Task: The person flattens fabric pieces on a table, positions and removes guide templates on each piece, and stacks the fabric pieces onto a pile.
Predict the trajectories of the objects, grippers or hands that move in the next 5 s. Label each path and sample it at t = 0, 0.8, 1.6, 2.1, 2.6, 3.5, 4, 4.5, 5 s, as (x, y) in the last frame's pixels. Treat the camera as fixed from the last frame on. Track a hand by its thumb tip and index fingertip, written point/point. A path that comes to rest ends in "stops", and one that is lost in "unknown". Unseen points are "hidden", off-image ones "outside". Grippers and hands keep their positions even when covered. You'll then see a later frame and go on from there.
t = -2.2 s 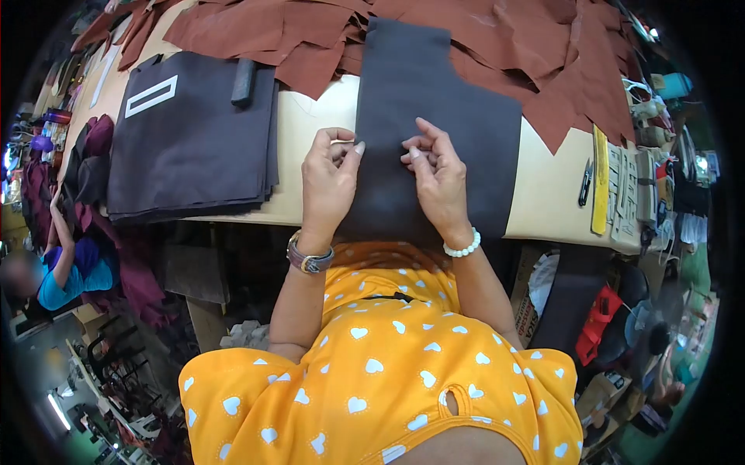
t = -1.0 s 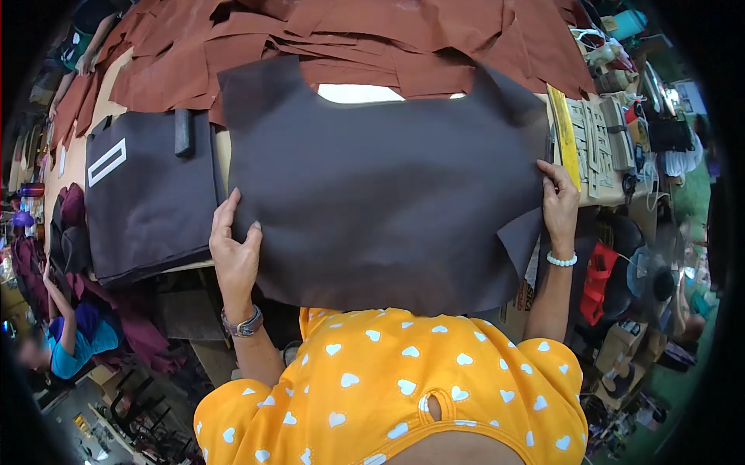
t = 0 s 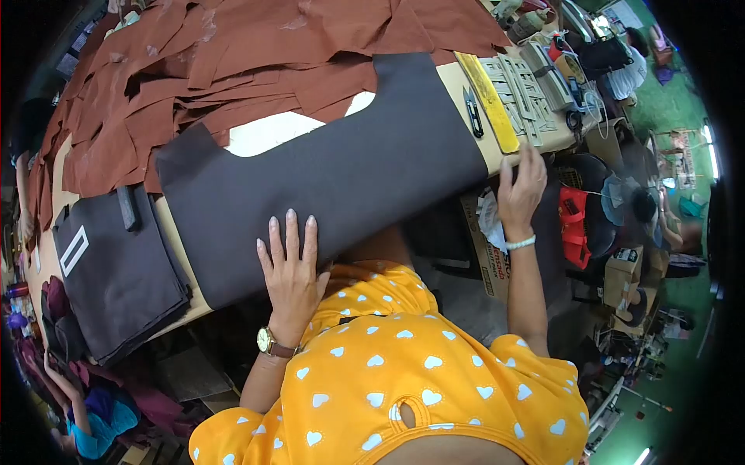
long yellow guide strip: (490, 102) (465, 86) (308, 163) (308, 159) (307, 157) (309, 157) stops
left hand: (325, 266)/(311, 221) (337, 262)/(290, 220) (248, 229)/(205, 201) (247, 233)/(213, 208) (247, 233)/(215, 207) (247, 232)/(217, 207) (250, 232)/(229, 206) (255, 220)/(245, 192) (258, 215)/(252, 187)
right hand: (496, 165)/(516, 145) (603, 119)/(611, 111) (423, 127)/(425, 112) (421, 126)/(422, 108) (419, 128)/(421, 108) (417, 128)/(419, 109) (409, 131)/(407, 118) (415, 130)/(415, 124) (522, 111)/(528, 112)

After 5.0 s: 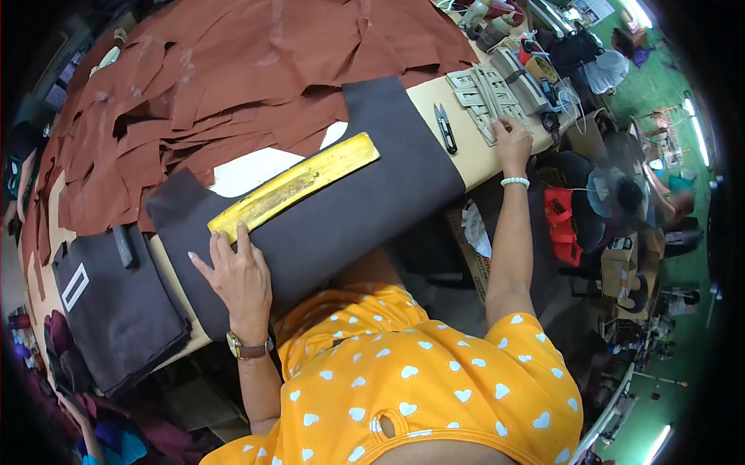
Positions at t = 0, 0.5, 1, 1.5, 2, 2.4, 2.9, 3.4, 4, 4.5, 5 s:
white slotted rectangular frame: (505, 100) (506, 101) (505, 63) (311, 217) (301, 217) stops
left hand: (247, 249)/(238, 223) (245, 248)/(238, 223) (245, 246)/(239, 226) (230, 239)/(222, 215) (250, 248)/(222, 214) (251, 248)/(224, 213) unknown
right hand: (495, 120)/(501, 120) (509, 116)/(510, 111) (508, 109)/(510, 95) (357, 184)/(353, 166) (350, 186)/(351, 168) (355, 187)/(360, 166) (353, 186)/(362, 163) (342, 196)/(343, 180) (306, 237)/(327, 184) (282, 284)/(290, 225) (316, 180)/(315, 136)

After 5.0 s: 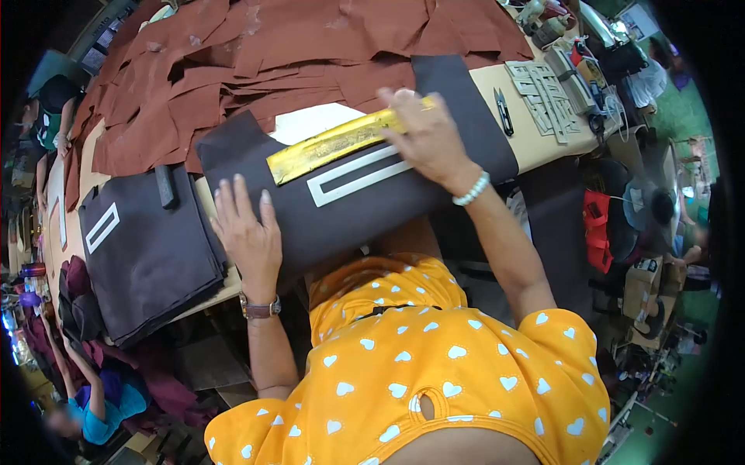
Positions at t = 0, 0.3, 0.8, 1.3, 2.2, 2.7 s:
dark fabric panel: (361, 203) (361, 203) (361, 203) (366, 194) (135, 243) (135, 244)
long yellow guide strip: (353, 136) (364, 121) (376, 116) (500, 75) (466, 76) (466, 76)
white slotted rectangular frame: (364, 173) (364, 173) (364, 173) (363, 171) (97, 233) (100, 232)
left hand: (270, 199)/(244, 179) (261, 198)/(231, 183) (262, 201)/(230, 193) (262, 201)/(231, 193) (74, 257)/(51, 266) (85, 229)/(63, 243)
right hand: (385, 136)/(389, 94) (361, 150)/(349, 108) (376, 126)/(385, 95) (468, 89)/(486, 80) (160, 133)/(141, 102) (158, 136)/(139, 111)

